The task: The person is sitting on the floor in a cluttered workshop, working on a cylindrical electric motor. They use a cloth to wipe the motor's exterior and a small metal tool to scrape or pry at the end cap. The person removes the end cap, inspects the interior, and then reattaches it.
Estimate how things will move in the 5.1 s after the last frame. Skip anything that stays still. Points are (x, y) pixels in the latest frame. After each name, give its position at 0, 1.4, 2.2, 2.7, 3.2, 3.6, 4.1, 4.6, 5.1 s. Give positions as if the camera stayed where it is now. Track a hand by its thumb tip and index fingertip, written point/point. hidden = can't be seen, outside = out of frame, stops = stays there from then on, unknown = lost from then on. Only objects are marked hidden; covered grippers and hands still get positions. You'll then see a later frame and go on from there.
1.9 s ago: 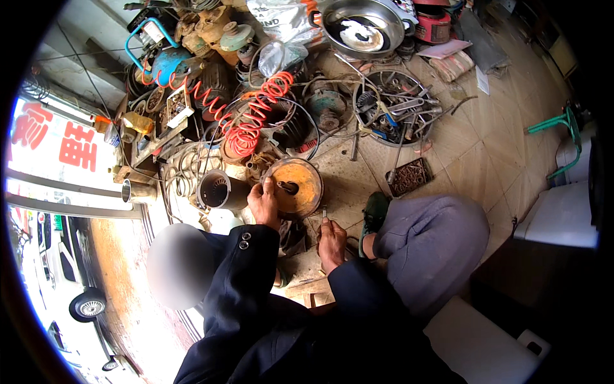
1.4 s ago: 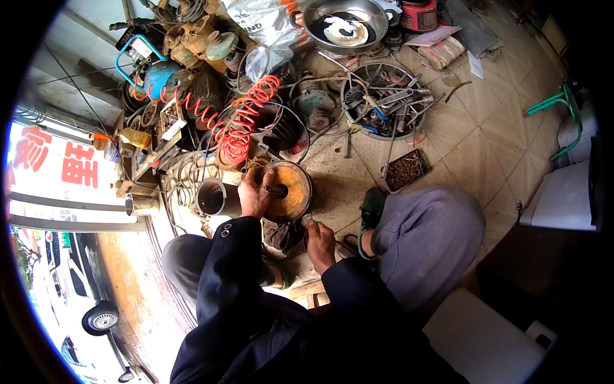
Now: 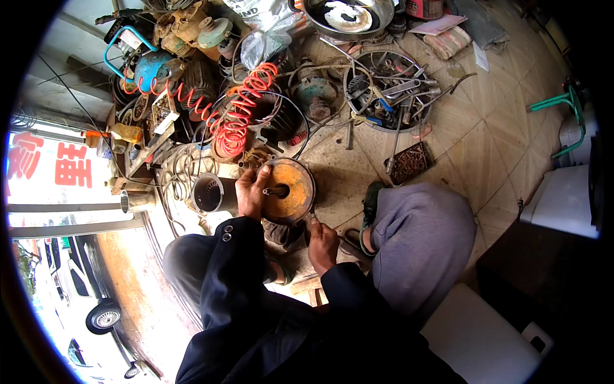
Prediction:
green electric motor with rusty end cap: (286, 191) (300, 185) (300, 185) (300, 185) (300, 184) (309, 165) (344, 153) (339, 150) (350, 145)
small metal tool: (313, 217) (328, 209) hidden hidden (297, 225) (290, 209) (291, 204) (292, 199) (300, 204)
left hand: (267, 167)/(270, 169) (295, 244)/(294, 240) (311, 231)/(313, 232) (310, 223)/(322, 226) (297, 219)/(302, 226) (289, 203)/(295, 204) (312, 199)/(310, 183) (292, 205)/(293, 193) (300, 208)/(302, 198)
right hand: (314, 218)/(313, 235) (329, 208)/(329, 227) (345, 238)/(351, 235) (326, 244)/(332, 239) (290, 171)/(285, 151) (298, 127)/(294, 117) (353, 106)/(349, 102) (346, 102)/(349, 103) (363, 102)/(363, 102)

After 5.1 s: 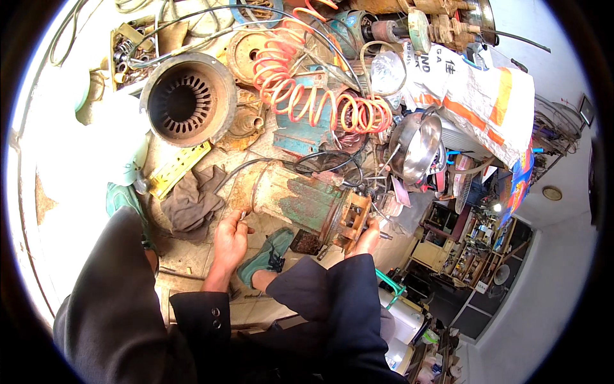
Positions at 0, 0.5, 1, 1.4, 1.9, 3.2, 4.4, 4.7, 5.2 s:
small metal tool: (243, 215) (241, 217) (239, 218) (235, 218) (187, 205) hidden hidden hidden hidden
left hand: (242, 222)/(249, 212) (241, 224)/(246, 214) (241, 224)/(246, 217) (238, 222)/(241, 214) (200, 215)/(186, 200) (189, 211)/(172, 197) (189, 209)/(176, 205) stops
right hand: (370, 220)/(362, 210) (368, 224)/(360, 215) (368, 222)/(358, 214) (370, 222)/(357, 213) (367, 224)/(357, 216) (365, 229)/(363, 214) (361, 224)/(369, 203) (363, 226)/(368, 210) (364, 232)/(361, 222)

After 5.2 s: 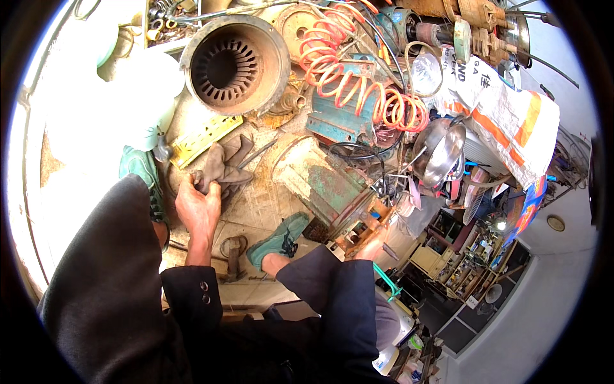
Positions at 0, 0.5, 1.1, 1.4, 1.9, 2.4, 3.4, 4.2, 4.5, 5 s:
green electric motor with rusty end cap: (328, 188) (328, 186) (345, 193) (338, 188) (330, 188) (309, 185) (328, 204) (330, 201) (327, 202) (320, 199)
brown cloth rag: (221, 169) (242, 170) (308, 188) (297, 192) (258, 185) (256, 187) (250, 198) (257, 196) stops
left hand: (213, 182)/(199, 178) (246, 191)/(239, 185) (339, 234)/(337, 219) (315, 242)/(313, 233) (266, 222)/(263, 215) (246, 205)/(247, 199) (286, 220)/(288, 209) stops
right hand: (380, 226)/(378, 215) (387, 219)/(373, 211) (383, 219)/(373, 209) (377, 223)/(371, 213) (388, 216)/(373, 206) (357, 219)/(342, 204) (379, 215)/(369, 209) (386, 205)/(377, 200) (387, 204)/(377, 200) (381, 205)/(372, 201)

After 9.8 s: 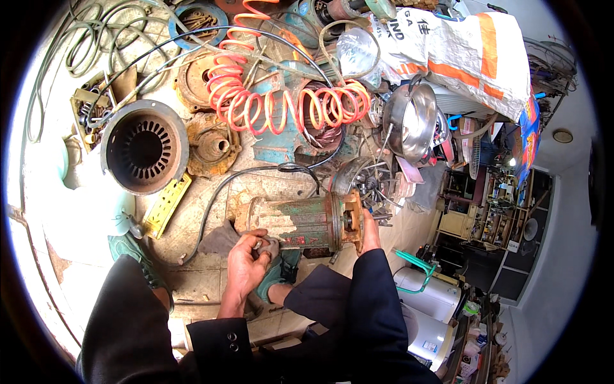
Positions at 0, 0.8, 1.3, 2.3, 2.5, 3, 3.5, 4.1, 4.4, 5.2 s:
green electric motor with rusty end cap: (301, 222) (301, 222) (304, 220) (301, 219) (302, 221) (295, 218) (286, 228) stops
brown cloth rag: (225, 240) (222, 240) (224, 239) (223, 239) (225, 239) (223, 240) (216, 251) (218, 253) (222, 256) (221, 257)
small metal tool: (257, 248) (253, 249) (255, 245) (253, 247) (254, 248) (250, 247) (241, 258) (241, 262) (247, 264) (251, 266)
left hand: (265, 254)/(265, 247) (261, 253)/(261, 245) (263, 252)/(263, 243) (263, 253)/(264, 244) (262, 253)/(264, 246) (261, 254)/(262, 247) (253, 266)/(254, 260) (252, 269)/(251, 265) (256, 272)/(256, 267) (258, 272)/(259, 266)
right hand: (362, 206)/(353, 204) (364, 205)/(357, 202) (366, 204)/(361, 201) (360, 208)/(353, 202) (360, 208)/(354, 204) (355, 205)/(349, 197) (344, 213)/(337, 202) (339, 214)/(333, 199) (341, 215)/(335, 200) (345, 211)/(337, 198)

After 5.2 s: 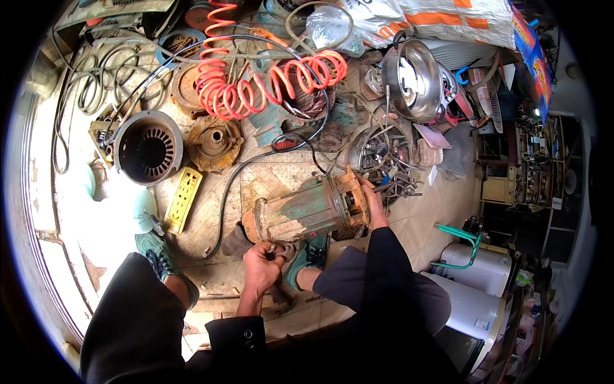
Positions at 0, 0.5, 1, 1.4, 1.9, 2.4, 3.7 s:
green electric motor with rusty end cap: (307, 211) (306, 210) (304, 209) (304, 208) (298, 204) (297, 200) (309, 198)
brown cloth rag: (241, 245) (241, 244) (240, 243) (240, 241) (233, 235) (227, 237) (228, 233)
small metal tool: (271, 252) (268, 250) (267, 248) (265, 246) (249, 235) (249, 235) (255, 230)
left hand: (279, 256)/(279, 250) (278, 256)/(277, 251) (277, 254)/(277, 249) (273, 252)/(274, 246) (261, 242)/(260, 236) (260, 242)/(258, 235) (260, 238)/(259, 227)
right hand: (360, 183)/(352, 172) (359, 187)/(350, 173) (358, 185)/(350, 172) (357, 183)/(349, 174) (352, 175)/(348, 183) (353, 169)/(350, 175) (366, 165)/(361, 164)

